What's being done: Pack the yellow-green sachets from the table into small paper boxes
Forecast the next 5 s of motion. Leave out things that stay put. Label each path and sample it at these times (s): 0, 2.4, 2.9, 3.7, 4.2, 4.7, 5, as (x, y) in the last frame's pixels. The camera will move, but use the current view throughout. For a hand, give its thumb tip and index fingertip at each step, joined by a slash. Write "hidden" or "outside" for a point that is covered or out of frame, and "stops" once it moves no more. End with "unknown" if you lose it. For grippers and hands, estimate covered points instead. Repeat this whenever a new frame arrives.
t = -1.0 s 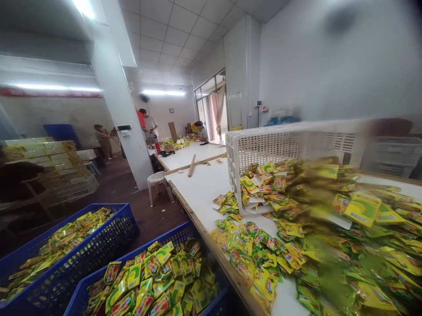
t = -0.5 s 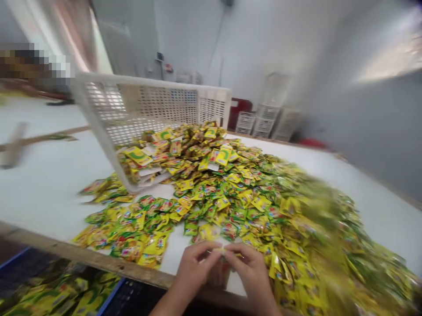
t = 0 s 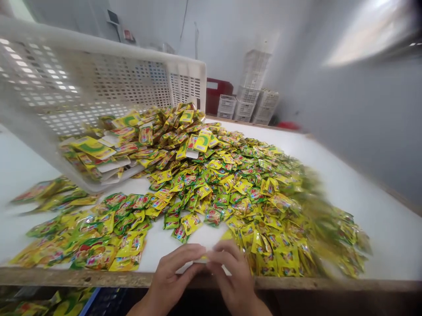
small yellow-green paper box: hidden (158, 159) (176, 184) (216, 239) (210, 240) (208, 254) (208, 252)
green sachet: hidden hidden hidden (225, 222) (214, 226) (210, 233) hidden
left hand: (198, 264)/(204, 253) (157, 166)/(155, 168) unknown

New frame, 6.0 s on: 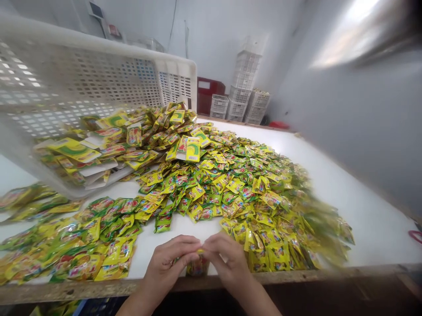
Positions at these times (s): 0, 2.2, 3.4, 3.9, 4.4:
small yellow-green paper box: (193, 149) (195, 214) hidden (192, 262) (201, 258)
yellow-green sachet: hidden (224, 203) hidden (188, 251) hidden
left hand: (196, 256)/(202, 249) (189, 223)/(192, 204) unknown
right hand: (208, 255)/(203, 253) (227, 207)/(223, 209) unknown

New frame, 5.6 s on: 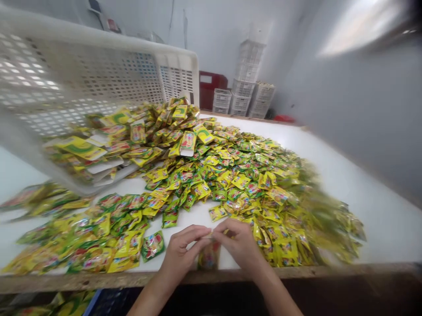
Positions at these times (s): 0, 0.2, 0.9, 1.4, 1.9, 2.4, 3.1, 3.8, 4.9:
left hand: (207, 239)/(213, 231) (207, 242)/(213, 236) (206, 255)/(212, 240) (204, 254)/(211, 241) (207, 251)/(212, 234) (219, 256)/(208, 225) (220, 255)/(206, 224) (205, 246)/(206, 230) (207, 244)/(215, 236)
right hand: (214, 233)/(213, 237) (214, 238)/(213, 241) (215, 251)/(215, 254) (218, 255)/(213, 249) (220, 239)/(218, 243) (219, 242)/(219, 244) (224, 245)/(218, 233) (218, 243)/(215, 242) (221, 248)/(219, 245)

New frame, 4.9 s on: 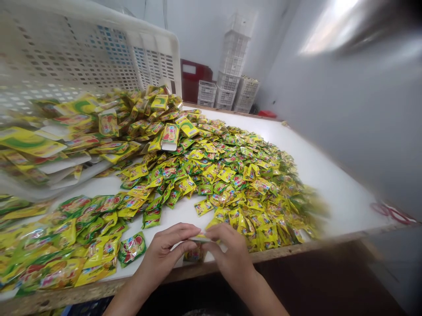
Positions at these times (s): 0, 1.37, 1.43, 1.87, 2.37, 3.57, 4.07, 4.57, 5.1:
small yellow-green paper box: hidden hidden hidden (143, 156) (155, 170) (187, 247) (181, 251) (183, 252) (176, 250)
green sachet: (132, 249) (123, 254) (123, 255) (139, 269) (191, 239) (190, 232) (181, 238) hidden hidden
right hand: (207, 243)/(205, 239) (130, 263)/(117, 247) (128, 263)/(118, 248) (136, 293)/(132, 268) (188, 242)/(187, 237) (198, 231)/(196, 232) (189, 234)/(186, 242) (194, 235)/(194, 235) (178, 234)/(179, 230)

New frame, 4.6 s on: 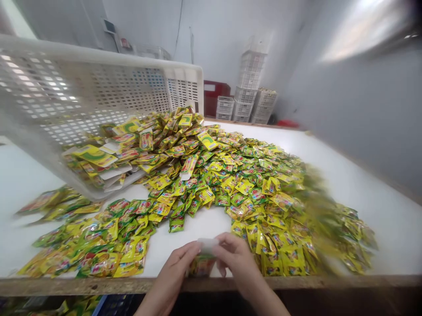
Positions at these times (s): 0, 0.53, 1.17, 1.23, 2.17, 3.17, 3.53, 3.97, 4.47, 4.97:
small yellow-green paper box: (204, 259) (197, 256) (204, 256) (202, 256) (163, 278) hidden hidden hidden hidden hidden
small yellow-green paper box: (189, 166) (189, 166) (189, 166) (189, 166) (189, 166) (189, 166) (187, 162) (200, 249) (222, 254) (223, 262)
yellow sachet: hidden hidden hidden hidden (219, 227) (206, 236) (213, 250) (214, 230) (219, 231) (217, 242)
left hand: (198, 244)/(207, 241) (195, 241)/(196, 231) (205, 253)/(211, 239) (202, 250)/(206, 234) (187, 250)/(190, 250) (203, 223)/(203, 225) (191, 169)/(181, 163) (194, 254)/(202, 225) (217, 247)/(218, 237) (221, 255)/(223, 247)
right hand: (214, 243)/(214, 243) (200, 240)/(200, 236) (234, 196)/(235, 185) (234, 194)/(237, 181) (221, 226)/(217, 218) (208, 239)/(209, 238) (207, 273)/(202, 270) (215, 232)/(211, 226) (227, 231)/(220, 227) (224, 244)/(223, 242)

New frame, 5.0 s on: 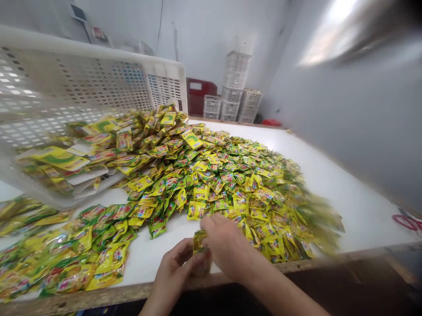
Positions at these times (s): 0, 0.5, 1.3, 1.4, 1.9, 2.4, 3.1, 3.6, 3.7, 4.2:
small yellow-green paper box: (200, 259) (200, 256) (202, 257) (202, 254) (198, 256) (199, 253) (200, 257) (196, 252) (198, 251) (201, 249)
left hand: (205, 253)/(207, 245) (204, 250)/(204, 243) (204, 254)/(205, 240) (199, 250)/(203, 239) (202, 251)/(204, 246) (196, 240)/(196, 230) (197, 248)/(201, 243) (199, 245)/(196, 233) (201, 245)/(199, 237) (204, 248)/(200, 235)
right hand: (208, 241)/(206, 240) (202, 243)/(202, 250) (208, 245)/(207, 242) (212, 242)/(214, 235) (208, 251)/(203, 251) (201, 238)/(200, 232) (203, 243)/(204, 243) (202, 241)/(202, 243) (207, 244)/(204, 245) (211, 239)/(211, 242)

